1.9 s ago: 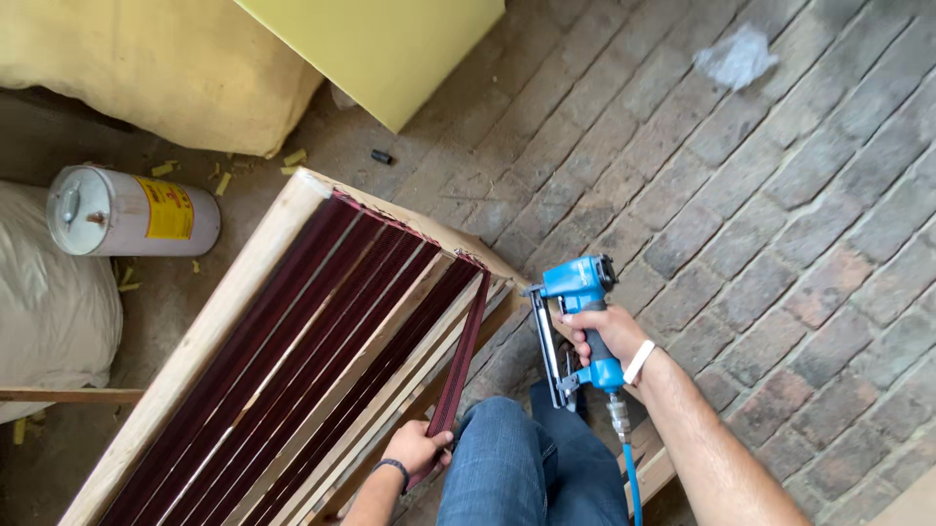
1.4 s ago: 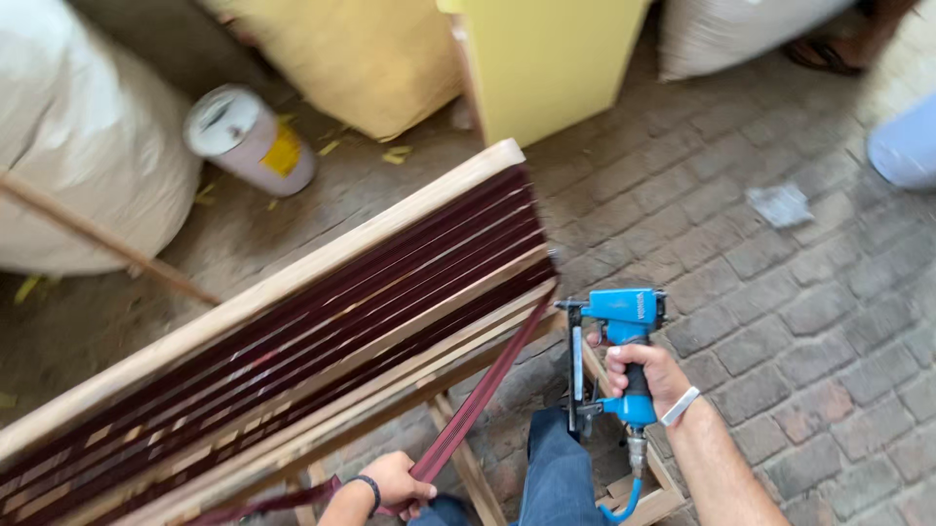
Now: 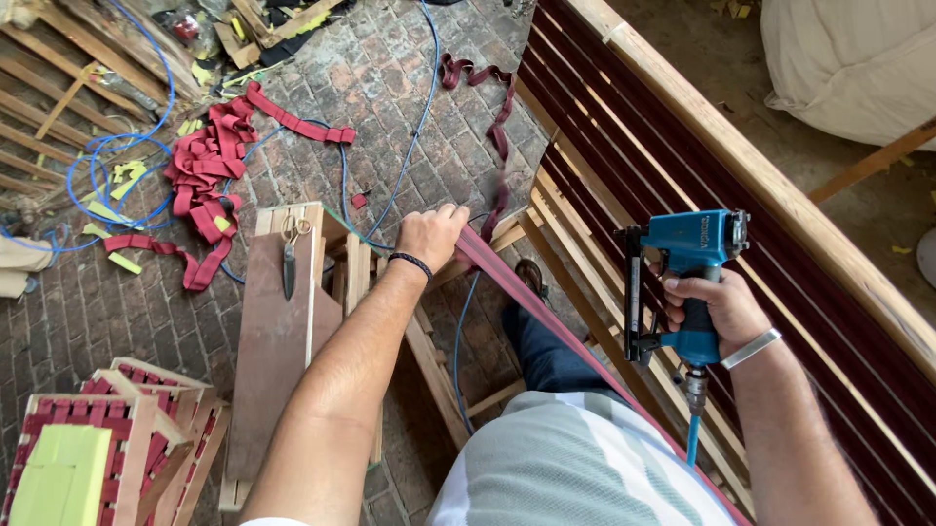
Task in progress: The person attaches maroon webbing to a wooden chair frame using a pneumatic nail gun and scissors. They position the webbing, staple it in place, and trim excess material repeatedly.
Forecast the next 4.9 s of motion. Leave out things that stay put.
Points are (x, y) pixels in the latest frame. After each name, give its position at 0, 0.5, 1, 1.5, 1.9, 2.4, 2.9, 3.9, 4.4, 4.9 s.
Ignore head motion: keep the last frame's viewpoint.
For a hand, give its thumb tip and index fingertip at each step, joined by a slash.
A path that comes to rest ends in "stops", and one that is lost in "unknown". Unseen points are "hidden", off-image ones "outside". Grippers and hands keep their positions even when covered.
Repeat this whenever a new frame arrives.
blue pneumatic staple gun: (687, 278) (608, 114) (535, 7) outside outside outside outside outside outside outside
long maroon webbing strap: (497, 270) (481, 114) (465, 69) (522, 143) stops
left hand: (452, 223)/(459, 217) (447, 68)/(451, 67) (448, 45)/(452, 46) outside outside outside outside outside outside outside
right hand: (671, 287)/(668, 281) (599, 122)/(599, 123) (524, 17)/(523, 16) outside outside outside outside outside outside outside

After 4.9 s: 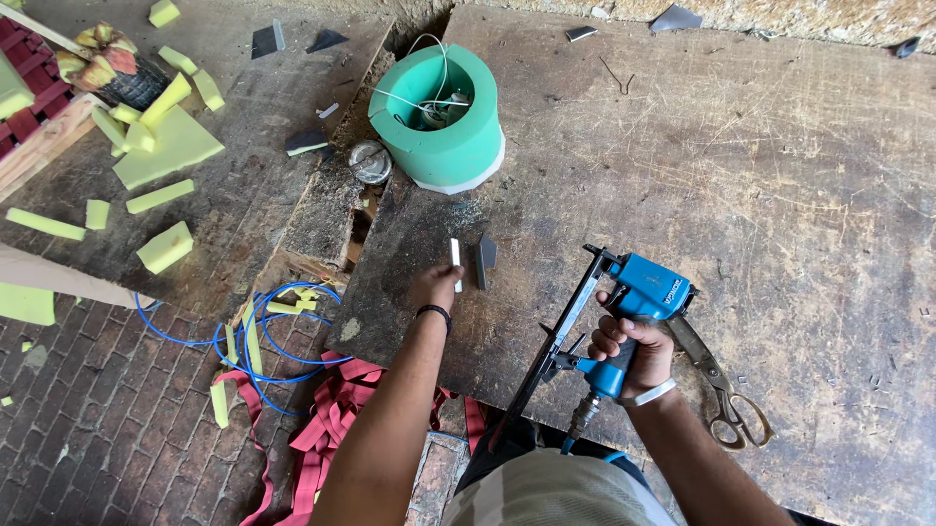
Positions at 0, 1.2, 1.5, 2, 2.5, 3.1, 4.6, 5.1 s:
blue pneumatic staple gun: (626, 311) (675, 333) (723, 324) (776, 303) (810, 361) outside hidden outside
green strip of staples: (456, 263) (614, 315) (658, 309) hidden hidden hidden hidden hidden
left hand: (461, 268)/(459, 269) (618, 308)/(606, 308) (597, 314)/(601, 304) (580, 273)/(596, 282) (630, 398)/(651, 355) outside outside outside
right hand: (626, 325)/(600, 298) (666, 342)/(637, 312) (713, 329)/(684, 300) (763, 310)/(736, 273) (805, 375)/(789, 340) outside outside outside

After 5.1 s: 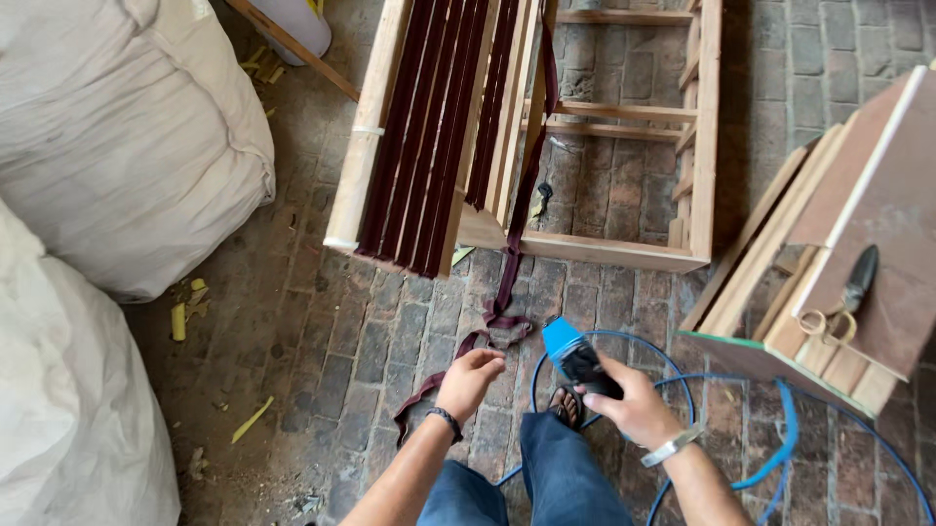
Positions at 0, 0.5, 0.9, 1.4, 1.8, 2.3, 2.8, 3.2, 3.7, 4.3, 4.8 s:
blue pneumatic staple gun: (578, 362) (547, 306) (545, 300) stops
long maroon webbing strap: (507, 285) (507, 285) (514, 248) (499, 240) (502, 232) (489, 222) (484, 245) (478, 243) (482, 228) (473, 265) (481, 237)
left hand: (499, 363)/(503, 359) (507, 284)/(502, 279) (521, 237)/(512, 247) (496, 270)/(493, 269) (491, 237)/(489, 237) (491, 223)/(496, 230) (485, 251)/(486, 256) (463, 287)/(465, 290) (486, 227)/(487, 237) (464, 287)/(464, 289) (493, 209)/(495, 221)
right hand: (585, 397)/(581, 358) (546, 322)/(546, 295) (545, 307)/(542, 293) (506, 245)/(497, 232) (499, 237)/(497, 243) (485, 277)/(484, 263) (494, 244)/(487, 240) (477, 239)/(471, 247) (466, 269)/(466, 269) (484, 233)/(477, 240) (477, 246)/(467, 255)

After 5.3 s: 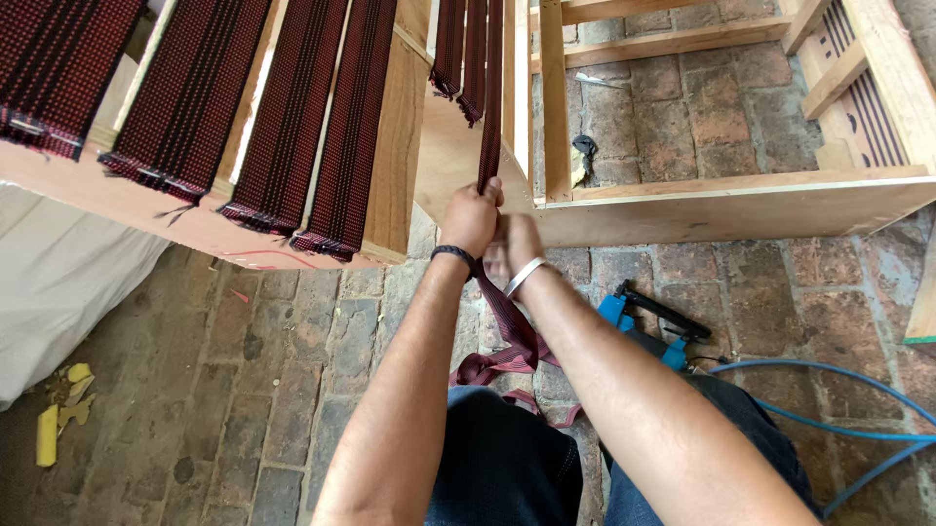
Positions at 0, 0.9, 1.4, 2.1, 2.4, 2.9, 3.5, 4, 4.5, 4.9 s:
blue pneumatic staple gun: (646, 324) (646, 324) (636, 310) (615, 341) (617, 299) (563, 202) (504, 144) (494, 148) (495, 148) (497, 155)
long maroon webbing strap: (487, 219) (481, 193) (457, 184) (479, 193) (479, 199) (473, 201) (462, 158) (462, 161) (463, 165) (470, 175)
left hand: (492, 180)/(496, 208) (486, 205)/(489, 214) (459, 186)/(450, 202) (484, 196)/(479, 223) (486, 194)/(485, 225) (483, 197)/(482, 226) (428, 160)/(424, 182) (433, 155)/(431, 174) (450, 165)/(446, 180) (469, 177)/(470, 196)
right hand: (500, 212)/(495, 227) (487, 189)/(474, 196) (627, 364)/(640, 328) (634, 364)/(640, 340) (614, 320)/(619, 310) (592, 235)/(574, 180) (531, 216)/(528, 152) (550, 198)/(536, 148) (532, 216)/(534, 148) (542, 194)/(528, 150)

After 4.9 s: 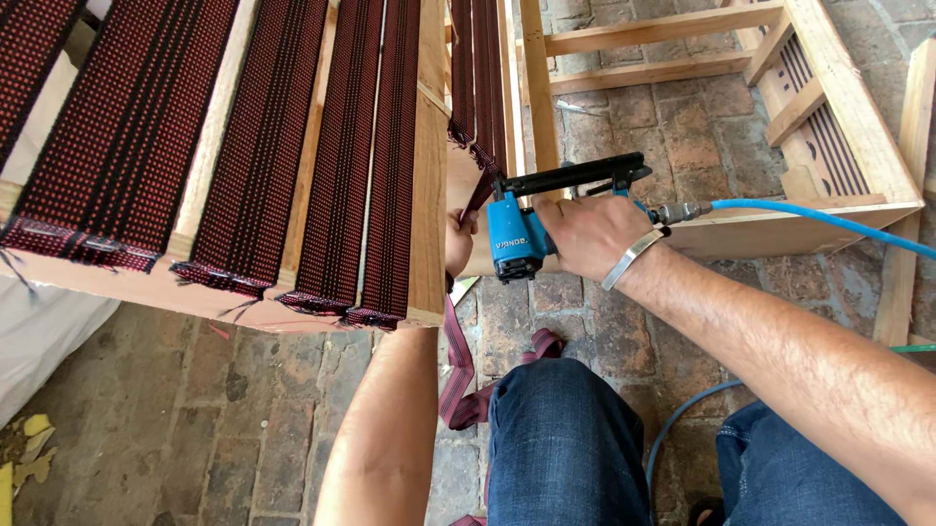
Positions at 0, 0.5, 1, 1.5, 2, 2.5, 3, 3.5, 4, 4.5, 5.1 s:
blue pneumatic staple gun: (544, 219) (591, 271) (645, 259) (620, 244) (614, 233) (609, 233) (606, 229) (660, 224) hidden hidden outside
long maroon webbing strap: (472, 207) (488, 215) (492, 214) (491, 210) (491, 208) (490, 203) (488, 199) (495, 222) (520, 377) (519, 400) (635, 363)
left hand: (472, 209)/(472, 229) (494, 216)/(499, 240) (502, 219)/(512, 234) (500, 224)/(504, 230) (502, 224)/(504, 231) (500, 227)/(501, 227) (491, 222)/(487, 225) (510, 237)/(504, 244) (553, 447)/(570, 432) (539, 474)/(557, 443) (683, 417)/(673, 384)
right hand: (558, 235)/(543, 192) (611, 305)/(586, 241) (628, 289)/(623, 247) (615, 272)/(601, 235) (607, 264)/(600, 227) (602, 262)/(599, 225) (600, 261)/(600, 223) (642, 276)/(644, 226) outside outside outside

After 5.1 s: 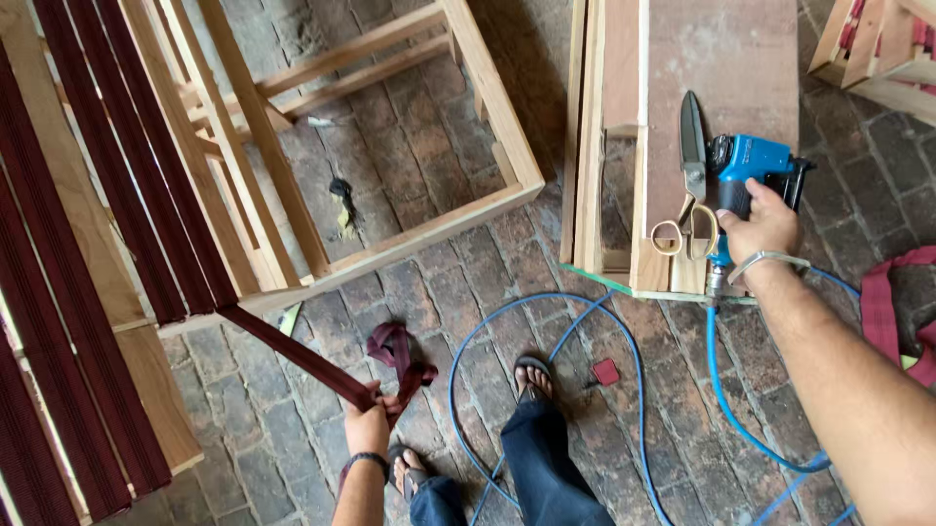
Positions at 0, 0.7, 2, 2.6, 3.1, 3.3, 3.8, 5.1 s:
blue pneumatic staple gun: (749, 187) (688, 270) hidden hidden hidden hidden (750, 180) outside
long maroon webbing strap: (351, 389) (324, 418) (232, 327) (239, 327) (268, 360) (242, 396) (321, 355) outside
large brass-handled scissors: (690, 190) (613, 238) (280, 284) (280, 289) (305, 302) (293, 338) (366, 329) outside
left hand: (381, 408)/(379, 387) (348, 436)/(331, 426) (227, 332)/(220, 329) (232, 332)/(224, 330) (251, 335)/(258, 326) (302, 340)/(302, 342) (405, 335)/(410, 355) outside
right hand: (720, 219)/(752, 188) (602, 258)/(611, 276) (320, 291)/(320, 284) (315, 301)/(323, 286) (330, 336)/(342, 329) (338, 376)/(333, 363) (694, 214)/(747, 198) outside

